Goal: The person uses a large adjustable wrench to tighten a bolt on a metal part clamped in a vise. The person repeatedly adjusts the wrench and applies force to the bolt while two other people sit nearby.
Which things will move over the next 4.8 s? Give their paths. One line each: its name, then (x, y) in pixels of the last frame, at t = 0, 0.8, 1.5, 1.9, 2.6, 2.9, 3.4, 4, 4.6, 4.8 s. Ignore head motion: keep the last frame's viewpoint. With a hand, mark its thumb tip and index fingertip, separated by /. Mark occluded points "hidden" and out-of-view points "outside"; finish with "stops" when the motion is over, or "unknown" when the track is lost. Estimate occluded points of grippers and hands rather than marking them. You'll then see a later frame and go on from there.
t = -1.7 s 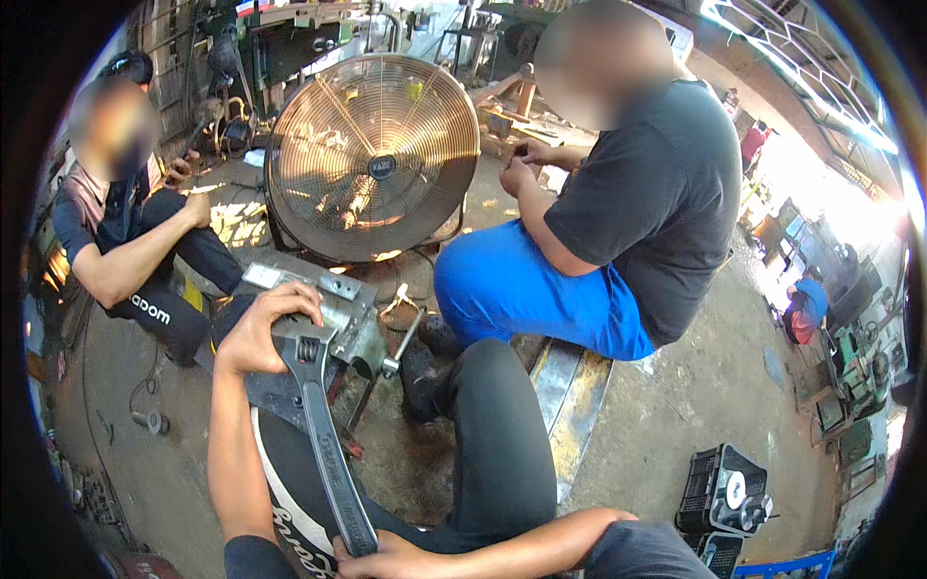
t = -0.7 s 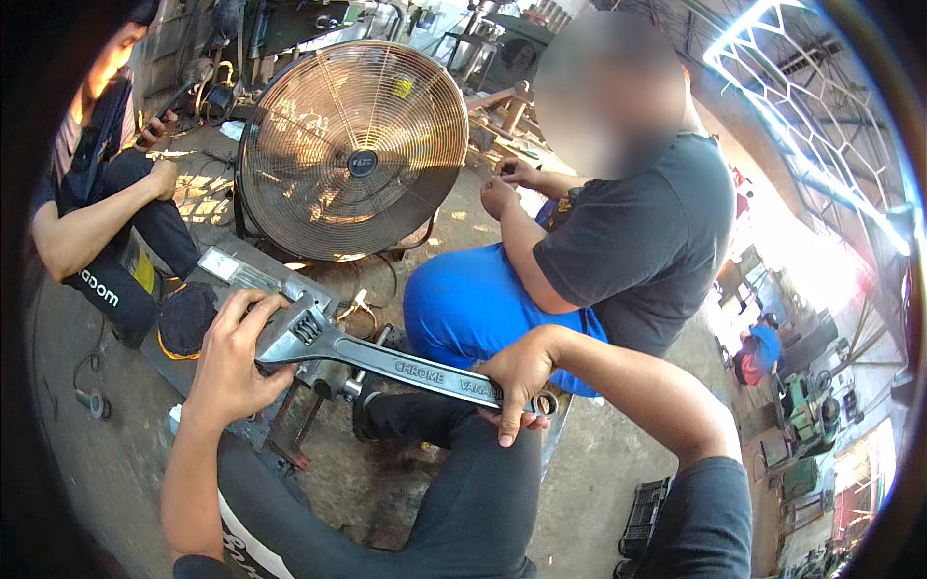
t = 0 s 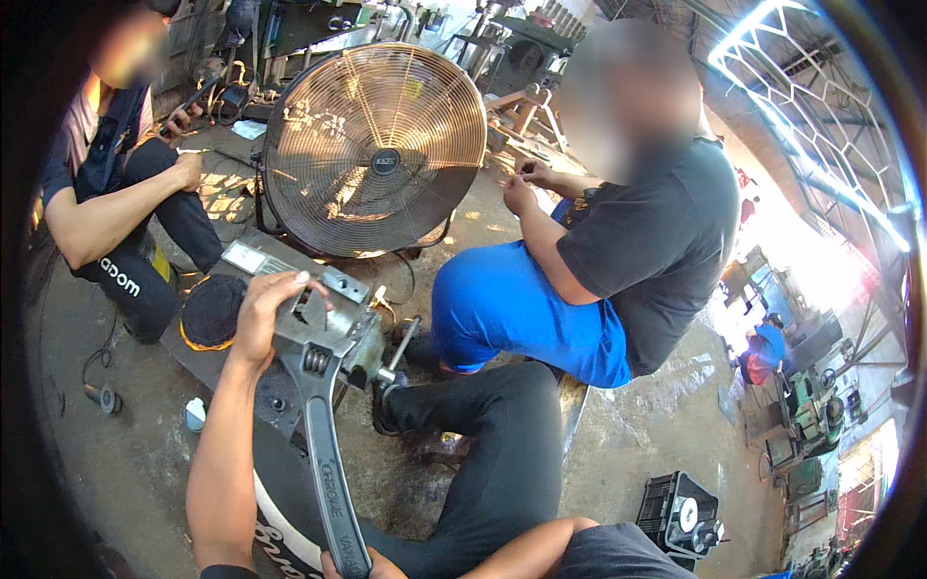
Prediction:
large adjustable wrench: (323, 441) (283, 441) (294, 442) (300, 458) (260, 398) (242, 426) (383, 433) (451, 323) (432, 358) (401, 417)
left hand: (301, 275)/(324, 296) (293, 298)/(323, 301) (272, 312)/(302, 305) (275, 316)/(305, 304) (386, 241)/(358, 231) (396, 294)/(374, 247) (400, 258)/(355, 238) (380, 303)/(359, 287) (348, 310)/(344, 290) (339, 320)/(336, 301)
right hand: outside (244, 562)/(258, 569) (322, 571)/outside (327, 523)/(297, 573) (292, 519)/(263, 571) (295, 518)/(258, 565) (444, 485)/(435, 536) (549, 354)/(545, 341) (517, 415)/(524, 396) (467, 494)/(483, 474)

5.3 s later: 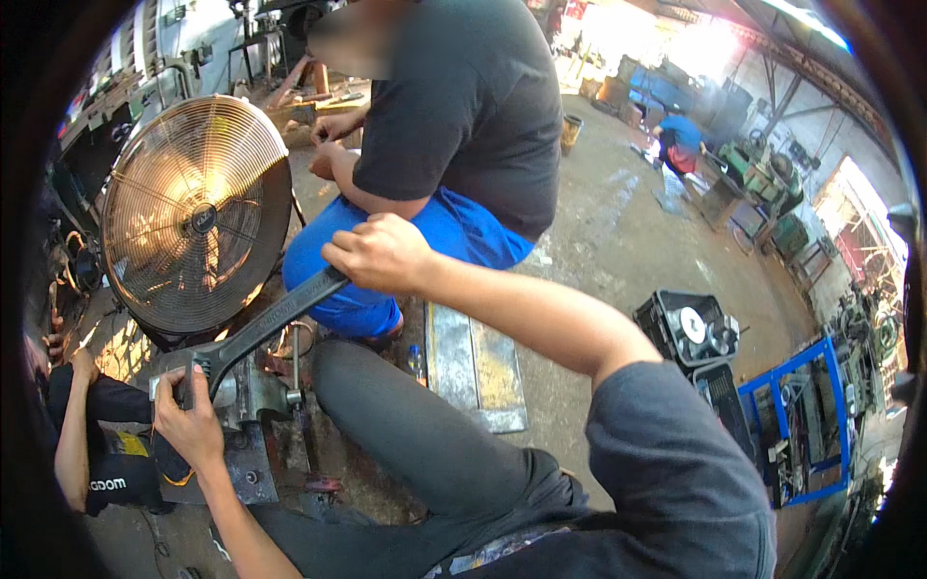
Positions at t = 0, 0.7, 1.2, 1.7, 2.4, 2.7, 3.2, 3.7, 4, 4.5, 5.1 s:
large adjustable wrench: (268, 323) (299, 442) (295, 431) (290, 407) (274, 354) (278, 352) (295, 329) (276, 354) (276, 357) (273, 353) (271, 365)
left hand: (190, 370)/(184, 378) (209, 402)/(203, 392) (203, 394)/(202, 386) (145, 373)/(197, 373) (172, 379)/(189, 381) (177, 381)/(191, 380) (128, 394)/(169, 377) (201, 389)/(197, 378) (223, 375)/(186, 363) (235, 398)/(207, 364) (231, 406)/(205, 370)
right hand: (344, 264)/(348, 257) (419, 488)/(424, 465) (429, 471)/(428, 445) (444, 410)/(418, 390) (401, 297)/(387, 290) (392, 308)/(389, 297) (387, 308)/(386, 295) (386, 321)/(384, 301) (381, 327)/(380, 305) (384, 326)/(358, 289) (348, 384)/(322, 334)

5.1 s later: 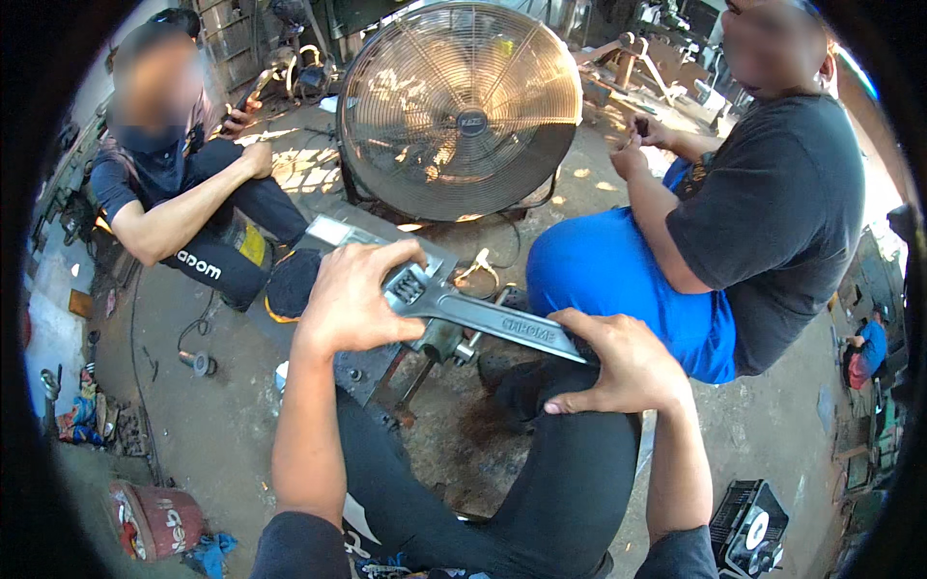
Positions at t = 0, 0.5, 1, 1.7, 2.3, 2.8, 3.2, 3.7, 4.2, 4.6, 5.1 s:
large adjustable wrench: (490, 320) (503, 321) (490, 348) (370, 423) (330, 424) (347, 423) (372, 420) (487, 364) (493, 368) (507, 324) (467, 370)
left hand: (413, 320)/(412, 268) (417, 324)/(417, 272) (410, 340)/(420, 290) (367, 267)/(389, 263) (387, 266)/(409, 277) (375, 290)/(393, 275) (363, 288)/(384, 281) (388, 298)/(387, 277) (437, 336)/(391, 281) (449, 322)/(383, 273) (421, 320)/(387, 282)
right hand: (549, 396)/(558, 330) (598, 393)/(612, 366) (588, 472)/(533, 437) (348, 545)/(357, 536) (279, 528)/(295, 523) (297, 532)/(315, 536) (346, 550)/(365, 557) (578, 469)/(588, 443) (608, 462)/(613, 414) (634, 374)/(640, 338) (545, 501)/(508, 461)

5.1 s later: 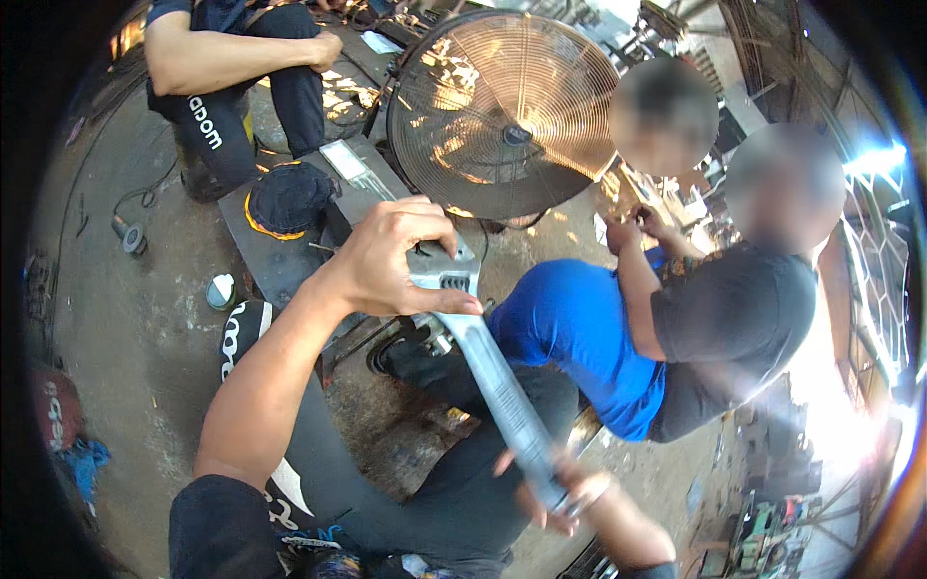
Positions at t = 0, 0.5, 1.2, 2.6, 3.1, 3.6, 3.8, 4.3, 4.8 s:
large adjustable wrench: (492, 373) (326, 392) (268, 388) (135, 221) (195, 324) (282, 393) (266, 394) (247, 386) (227, 327)
black smartphone: hidden hidden hidden (539, 555) (506, 472) hidden hidden hidden hidden
left hand: (471, 312)/(434, 256) (85, 443)/(103, 383) (133, 479)/(171, 496) (75, 363)/(79, 351) (109, 488)/(132, 491) (138, 498)/(179, 505) (143, 500)/(182, 514) (121, 476)/(139, 492) (81, 359)/(85, 386)
right hand: (535, 506)/(483, 464) (227, 478)/(238, 481) (301, 271)/(331, 242) (546, 566)/(543, 538) (506, 482)/(528, 485) (382, 332)/(407, 236) (347, 337)/(341, 235) (342, 335)/(333, 267) (325, 315)/(341, 250)

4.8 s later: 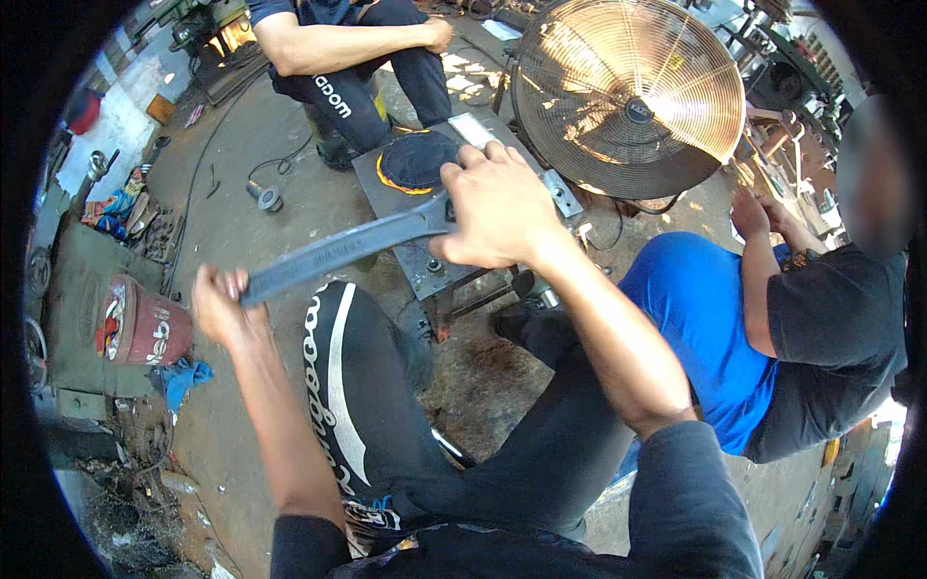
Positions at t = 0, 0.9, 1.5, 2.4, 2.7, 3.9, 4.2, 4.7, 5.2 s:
large adjustable wrench: (355, 243) (361, 257) (508, 336) (557, 349) (535, 354) (521, 343) (532, 340) (490, 321) (434, 245)
left hand: (208, 262)/(207, 282) (278, 326)/(268, 341) (416, 487)/(383, 473) (579, 178)/(566, 208) (588, 163)/(572, 188) (501, 192)/(500, 195) (514, 191)/(503, 194) (517, 189)/(520, 200) (490, 147)/(491, 155)
right hand: (446, 240)/(465, 188) (469, 240)/(448, 195) (474, 419)/(466, 411) (538, 446)/(533, 436) (527, 428)/(497, 442) (509, 464)/(531, 491) (512, 475)/(540, 492) (439, 448)/(455, 474) (315, 397)/(318, 412)

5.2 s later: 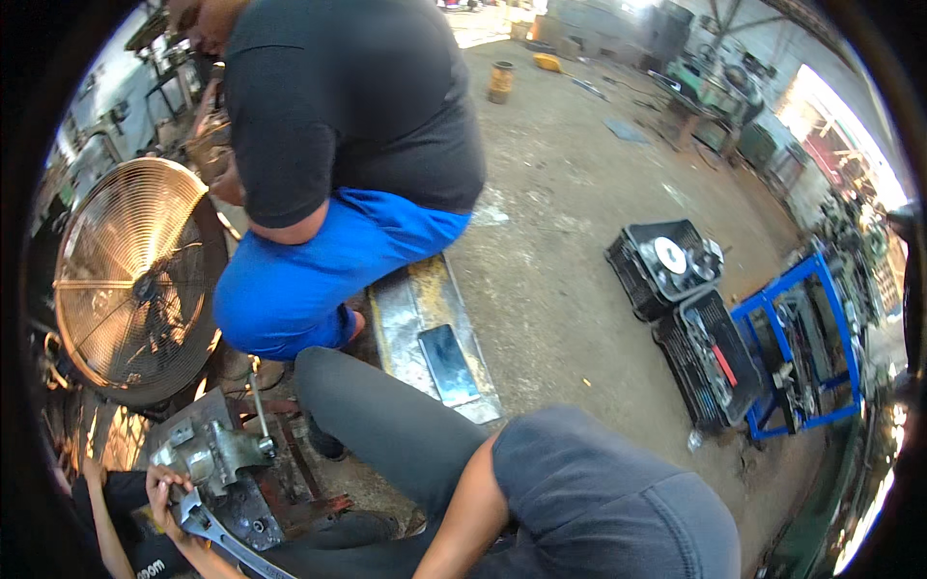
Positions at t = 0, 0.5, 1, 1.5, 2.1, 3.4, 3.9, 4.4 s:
large adjustable wrench: (232, 547) (273, 528) (280, 532) (276, 535) (278, 574) (284, 521) (271, 574) (277, 564)
left hand: (161, 485)/(168, 482) (185, 466)/(176, 468) (190, 491)/(184, 491) (187, 473)/(182, 473) (189, 485)/(196, 491) (189, 458)/(189, 467) (173, 482)/(171, 477) outside
right hand: outside (358, 572)/(376, 559) (384, 565)/(393, 550) outside outside (426, 576)/(431, 554) outside outside

